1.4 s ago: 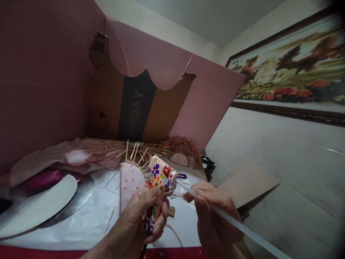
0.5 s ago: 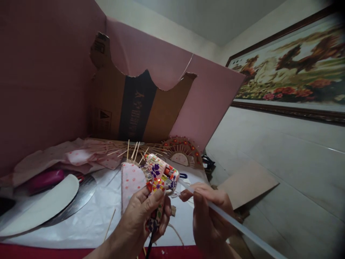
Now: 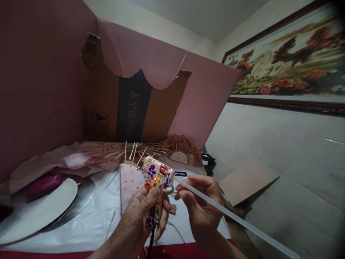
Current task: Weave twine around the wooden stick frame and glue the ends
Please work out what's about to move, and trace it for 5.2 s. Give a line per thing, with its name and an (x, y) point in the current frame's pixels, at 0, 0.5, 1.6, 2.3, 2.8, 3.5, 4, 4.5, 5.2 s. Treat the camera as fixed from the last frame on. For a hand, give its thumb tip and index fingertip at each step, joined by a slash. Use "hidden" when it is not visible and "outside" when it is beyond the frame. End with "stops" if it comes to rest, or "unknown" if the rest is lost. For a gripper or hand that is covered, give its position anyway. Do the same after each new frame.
floral hot glue gun: (156, 179) (159, 172) (172, 177) (189, 189) (189, 186) (191, 184) stops
long translucent glue stick: (232, 215) (202, 181) (226, 191) (262, 223) (265, 211) (264, 208) (263, 205) stops
semicircular polka-dot frame with wooden sticks: (132, 183) (132, 183) (135, 189) (150, 200) (151, 199) stops
left hand: (160, 187)/(167, 201) (161, 181)/(164, 178) (141, 175)/(139, 172) (165, 190)/(159, 184) (159, 192)/(159, 185) (158, 192)/(158, 185) (157, 193)/(158, 188) (159, 192)/(159, 186) (162, 192)/(162, 184)
right hand: (182, 190)/(190, 181) (167, 192)/(162, 187) (162, 187)/(158, 187) (181, 209)/(176, 201) (182, 203)/(175, 196) (181, 202)/(177, 200) (181, 200)/(176, 196) (181, 200)/(177, 194) (184, 197)/(178, 186)

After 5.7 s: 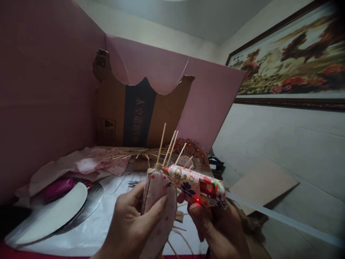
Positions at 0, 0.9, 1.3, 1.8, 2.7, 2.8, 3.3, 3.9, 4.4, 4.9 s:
floral hot glue gun: (198, 188) (220, 176) (208, 210) (208, 219) (223, 249) stops
long translucent glue stick: (280, 217) (316, 242) outside outside hidden hidden hidden hidden hidden hidden
semicircular polka-dot frame with wooden sticks: (161, 206) (143, 191) (137, 189) (141, 192) (166, 231) (166, 232) (167, 234) (165, 238) (171, 235) (173, 243)
strand of twine: (182, 237) (174, 224) (177, 228) (178, 225) hidden hidden hidden hidden hidden hidden
left hand: (171, 196)/(168, 187) (150, 176)/(143, 169) (145, 173)/(138, 164) (148, 176)/(141, 167) (174, 222)/(171, 202) (173, 220)/(171, 205) (179, 223)/(177, 214) (175, 225)/(179, 224) (178, 223)/(174, 202) (183, 227)/(177, 208)
right hand: (190, 205)/(188, 209) (216, 185)/(208, 181) (216, 222)/(210, 204) (215, 230)/(211, 212) (178, 197)/(174, 199) (174, 192)/(173, 196) (168, 191)/(177, 195) (169, 194)/(179, 200) (175, 192)/(176, 192) (181, 208)/(172, 208)

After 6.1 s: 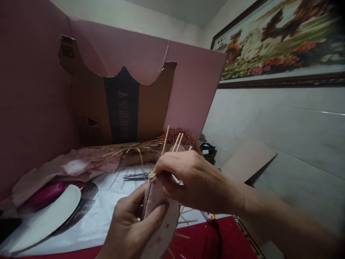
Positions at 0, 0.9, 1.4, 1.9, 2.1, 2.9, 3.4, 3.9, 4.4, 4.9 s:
semicircular polka-dot frame with wooden sticks: (162, 214) (158, 214) (159, 216) (162, 217) (161, 216) (157, 215) (162, 216) (159, 212) (125, 166) (131, 157)
left hand: (170, 203)/(169, 196) (165, 204)/(164, 188) (166, 207)/(165, 191) (166, 206)/(164, 192) (168, 209)/(165, 194) (168, 211)/(165, 200) (168, 206)/(165, 192) (158, 194)/(157, 185) (130, 168)/(119, 161) (127, 152)/(120, 146)
right hand: (166, 175)/(158, 179) (172, 203)/(164, 202) (173, 190)/(166, 197) (181, 187)/(168, 187) (170, 207)/(160, 207) (172, 217)/(161, 213) (179, 205)/(166, 204) (190, 190)/(185, 182) (161, 176)/(165, 183) (154, 172)/(157, 178)

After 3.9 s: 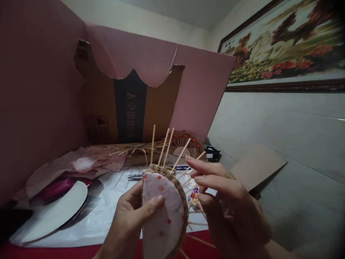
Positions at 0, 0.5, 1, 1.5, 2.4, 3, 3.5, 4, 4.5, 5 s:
semicircular polka-dot frame with wooden sticks: (164, 213) (133, 166) (138, 157) (144, 157) (127, 152) (126, 151) (135, 157) (150, 161) (150, 161) (151, 158)
strand of twine: hidden (162, 213) (165, 210) (167, 208) (166, 209) (145, 223) (152, 179) (157, 180) (153, 182) (160, 193)
left hand: (164, 196)/(162, 186) (138, 167)/(128, 160) (136, 151)/(128, 145) (141, 154)/(135, 149) (123, 150)/(115, 141) (116, 151)/(116, 144) (130, 156)/(128, 149) (145, 163)/(143, 161) stops
right hand: (197, 193)/(193, 184) (167, 177)/(171, 184) (160, 173)/(162, 179) (163, 170)/(163, 174) (150, 178)/(156, 180) (142, 193)/(148, 205) (146, 182)/(150, 188) (149, 182)/(151, 189) (146, 185)/(150, 190) (151, 178)/(153, 175)

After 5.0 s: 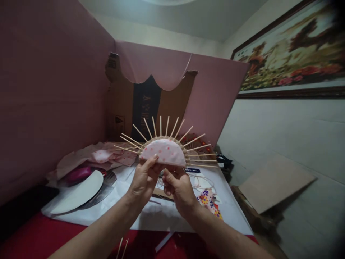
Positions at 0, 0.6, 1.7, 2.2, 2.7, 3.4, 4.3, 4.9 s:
semicircular polka-dot frame with wooden sticks: (163, 152) (167, 152) (168, 153) (178, 148) (178, 151) (181, 159) (177, 162) (177, 163)
strand of twine: (171, 185) (182, 201) hidden (175, 201) (174, 201) (176, 202) (174, 204) (173, 204)
left hand: (159, 156)/(158, 152) (158, 158)/(159, 148) (161, 157)/(161, 156) (156, 155)/(158, 150) (156, 153)/(155, 154) (157, 163)/(162, 165) (157, 168)/(157, 167) (157, 170)/(156, 169)
right hand: (163, 169)/(164, 168) (169, 165)/(172, 166) (173, 164)/(172, 169) (186, 157)/(185, 161) (188, 157)/(186, 162) (176, 163)/(176, 171) (173, 167)/(173, 175) (173, 169)/(173, 176)

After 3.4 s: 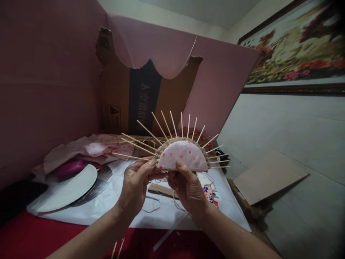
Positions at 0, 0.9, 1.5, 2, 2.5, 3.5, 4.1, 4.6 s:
semicircular polka-dot frame with wooden sticks: (182, 155) (178, 159) stops
left hand: (156, 159)/(161, 162) (155, 165)/(156, 164) (156, 168)/(154, 166) (154, 167)/(156, 170) (156, 167)/(156, 168) stops
right hand: (177, 160)/(176, 168) (173, 164)/(173, 172) (173, 166)/(173, 173) stops

